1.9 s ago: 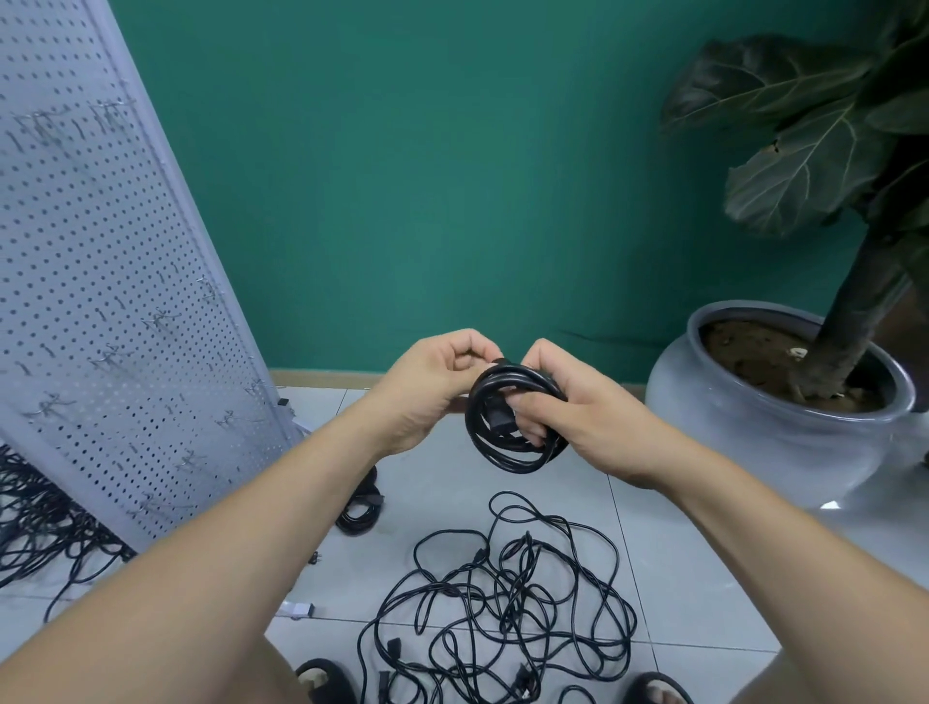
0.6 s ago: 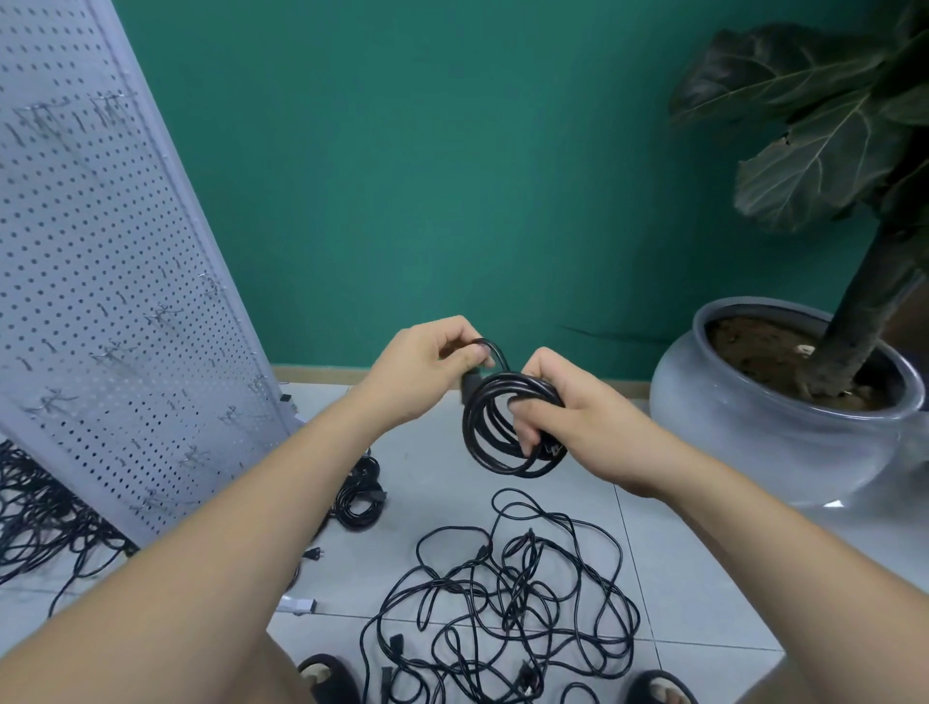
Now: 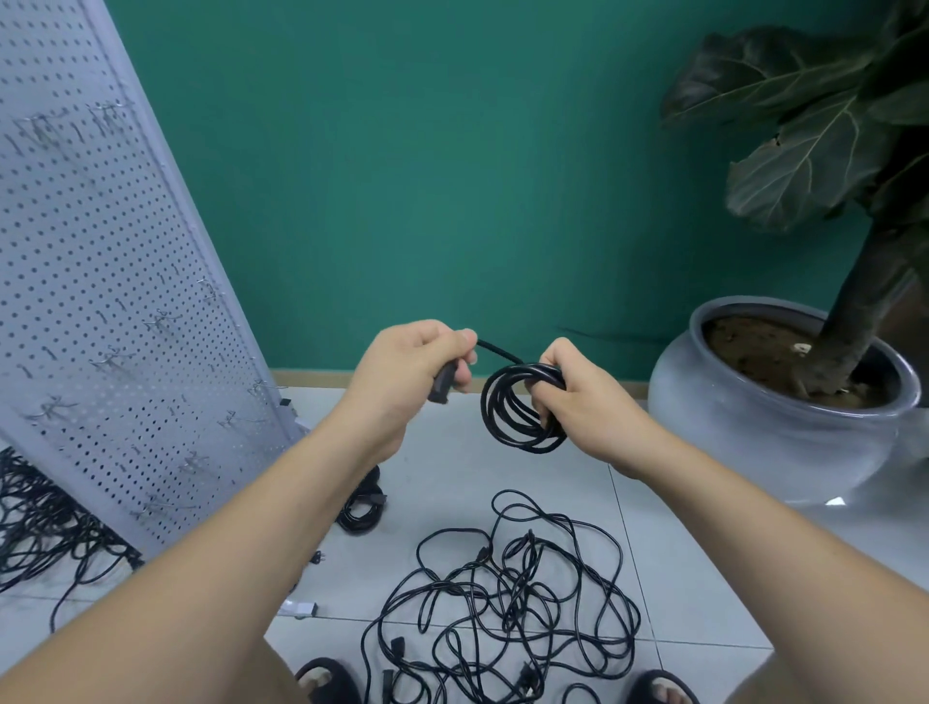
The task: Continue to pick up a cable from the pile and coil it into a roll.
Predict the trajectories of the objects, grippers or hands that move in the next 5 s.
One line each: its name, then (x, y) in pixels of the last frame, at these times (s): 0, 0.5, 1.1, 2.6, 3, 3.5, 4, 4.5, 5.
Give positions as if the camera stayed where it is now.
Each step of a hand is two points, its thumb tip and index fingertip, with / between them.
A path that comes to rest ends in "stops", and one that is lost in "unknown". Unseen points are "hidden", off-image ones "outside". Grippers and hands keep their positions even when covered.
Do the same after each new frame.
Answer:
coiled black power cable: (521, 405) (527, 403) (524, 397) (516, 400) (498, 418) (502, 423) (492, 386) (534, 383) (510, 403)
left hand: (468, 342)/(465, 367) (532, 393)/(524, 395) (520, 393)/(512, 386) (486, 350)/(511, 369) (484, 365)/(481, 356) (470, 356)/(470, 342) (433, 315)/(431, 302) (492, 355)/(496, 365) (468, 361)/(468, 361)
right hand: (540, 386)/(545, 385) (536, 383)/(542, 382) (528, 378)/(539, 378) (505, 398)/(531, 378) (506, 414)/(516, 392) (482, 418)/(512, 410) (498, 358)/(507, 384) (542, 336)/(544, 365) (506, 361)/(514, 385)

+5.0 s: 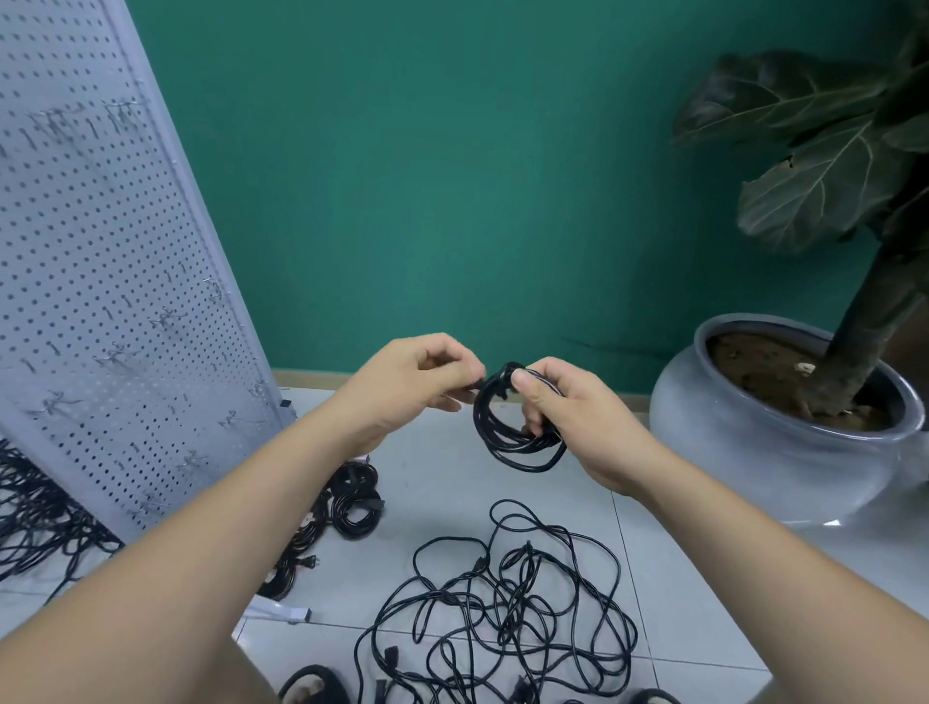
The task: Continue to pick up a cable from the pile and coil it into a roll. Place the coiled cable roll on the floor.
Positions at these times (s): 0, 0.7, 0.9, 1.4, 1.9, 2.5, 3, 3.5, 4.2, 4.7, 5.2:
coiled black power cable: (518, 417) (329, 470) (324, 517) (332, 562) stops
long black power cable: (515, 597) (515, 597) (515, 597) (515, 597) (515, 597) (515, 597) (502, 616) (492, 582) (499, 507) (474, 523) (496, 545)
left hand: (477, 372)/(477, 372) (325, 473)/(305, 469) (322, 512)/(304, 518) (328, 559)/(303, 563) (322, 559)/(312, 542) (400, 543)/(400, 541) (469, 569)/(467, 574) (470, 536)/(471, 529) (500, 440)/(495, 452) (488, 363)/(496, 387) (534, 436)/(531, 459)
right hand: (515, 373)/(522, 397) (340, 467)/(337, 452) (329, 502)/(336, 505) (342, 548)/(350, 547) (353, 553)/(357, 541) (460, 529)/(453, 528) (474, 559)/(485, 570) (464, 523)/(476, 530) (520, 365)/(526, 363) (578, 309)/(576, 310) (521, 333)/(516, 376)

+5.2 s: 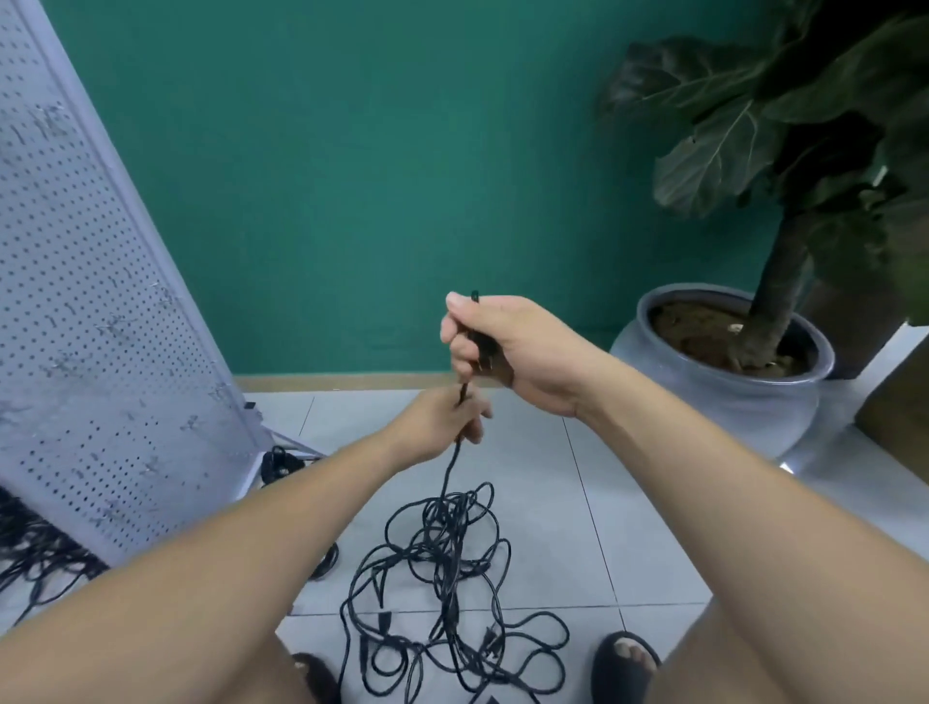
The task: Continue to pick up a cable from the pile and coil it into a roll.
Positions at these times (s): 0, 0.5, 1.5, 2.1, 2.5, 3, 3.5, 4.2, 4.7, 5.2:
long black power cable: (451, 501) (454, 494) (512, 467) (465, 482) (470, 467) (519, 459) (516, 447) (483, 430) (501, 476) (476, 461)
left hand: (482, 402)/(481, 423) (494, 368)/(482, 398) (528, 408)/(528, 458) (505, 379)/(485, 412) (479, 312)/(481, 381) (530, 425)/(501, 431) (487, 450)/(486, 440) (455, 404)/(459, 397) (485, 496)/(487, 481) (471, 436)/(454, 433)
right hand: (450, 300)/(449, 338) (499, 325)/(512, 350) (533, 250)/(529, 313) (498, 348)/(533, 391) (478, 332)/(507, 396) (529, 278)/(551, 339) (544, 278)/(558, 334) (487, 346)/(519, 393) (503, 337)/(522, 376) (486, 304)/(510, 363)

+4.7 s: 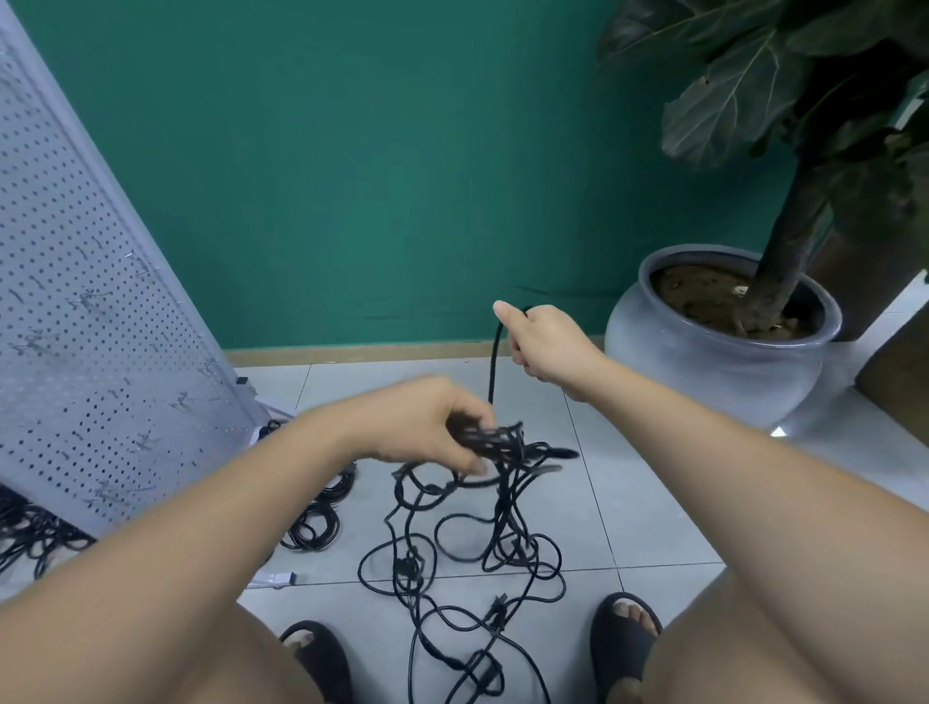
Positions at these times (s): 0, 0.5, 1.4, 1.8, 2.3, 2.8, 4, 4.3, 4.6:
long black power cable: (501, 450) (474, 435) (475, 436) (488, 454) (428, 438) (453, 415) (481, 394) (497, 378) (490, 371)
left hand: (484, 469)/(486, 454) (468, 407)/(450, 404) (481, 331)/(485, 368) (521, 393)/(502, 422) (479, 365)/(462, 379) (462, 359)/(454, 359) (431, 370)/(448, 345) (470, 344)/(471, 337) (492, 380)/(484, 334)
right hand: (501, 302)/(521, 343) (481, 265)/(508, 330) (493, 239)/(507, 295) (492, 252)/(502, 297) (460, 325)/(493, 380) (473, 285)/(501, 339) (530, 235)/(550, 298) (520, 242)/(542, 307) (524, 234)/(544, 304)

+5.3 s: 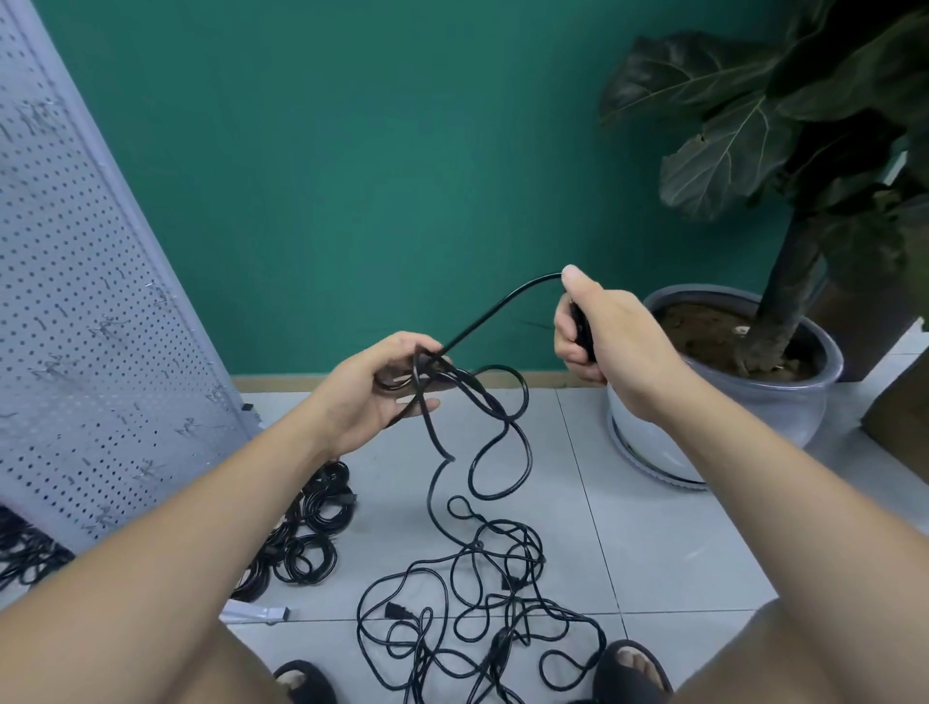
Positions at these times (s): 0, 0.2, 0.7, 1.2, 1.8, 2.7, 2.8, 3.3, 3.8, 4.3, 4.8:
long black power cable: (467, 388) (468, 414) (486, 405) (513, 412) (472, 415) (470, 436) (476, 450) (494, 442) (492, 443) (531, 449) (460, 452)
left hand: (421, 349)/(437, 354) (439, 359)/(442, 367) (446, 384)/(454, 381) (503, 428)/(462, 395) (440, 385)/(460, 371) (452, 427)/(470, 368) (454, 451)/(476, 395) (488, 438)/(498, 438) (498, 376)/(491, 416) (532, 438)/(531, 470) (472, 367)/(461, 394)
right hand: (564, 273)/(573, 336) (521, 298)/(543, 369) (553, 277)/(562, 348) (535, 291)/(551, 360) (576, 276)/(584, 342) (553, 304)/(567, 361) (552, 305)/(564, 361) (545, 300)/(557, 356) (539, 282)/(549, 343) (516, 295)/(542, 350) (484, 359)/(506, 432)

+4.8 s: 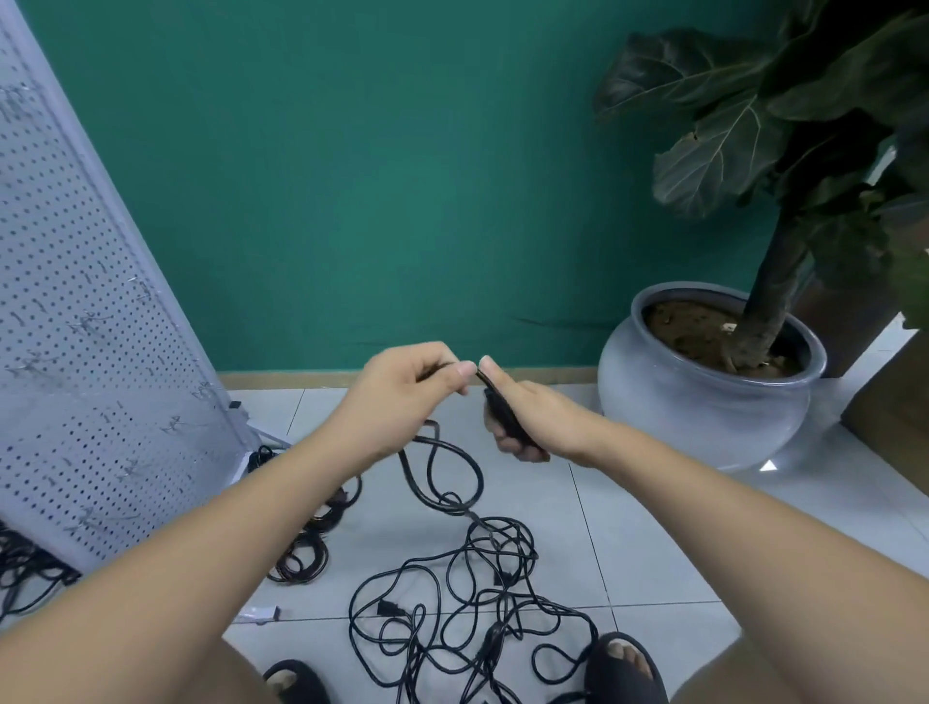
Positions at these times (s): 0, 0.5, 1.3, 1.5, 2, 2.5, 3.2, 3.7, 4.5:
long black power cable: (457, 450) (455, 443) (493, 447) (467, 437) (460, 397) (449, 375) (440, 432) (451, 406) (489, 443)
left hand: (469, 365)/(458, 392) (465, 388)/(470, 398) (476, 443)/(470, 453) (464, 412)/(461, 417) (444, 379)/(462, 376) (407, 342)/(421, 339) (471, 390)/(480, 423) (455, 366)/(464, 369) (491, 419)/(486, 417)
right hand: (481, 357)/(502, 429) (479, 311)/(503, 383) (495, 329)/(546, 351) (477, 363)/(531, 396) (465, 402)/(512, 427) (495, 406)/(534, 429) (464, 422)/(493, 446) (490, 397)/(522, 426) (489, 348)/(520, 384)

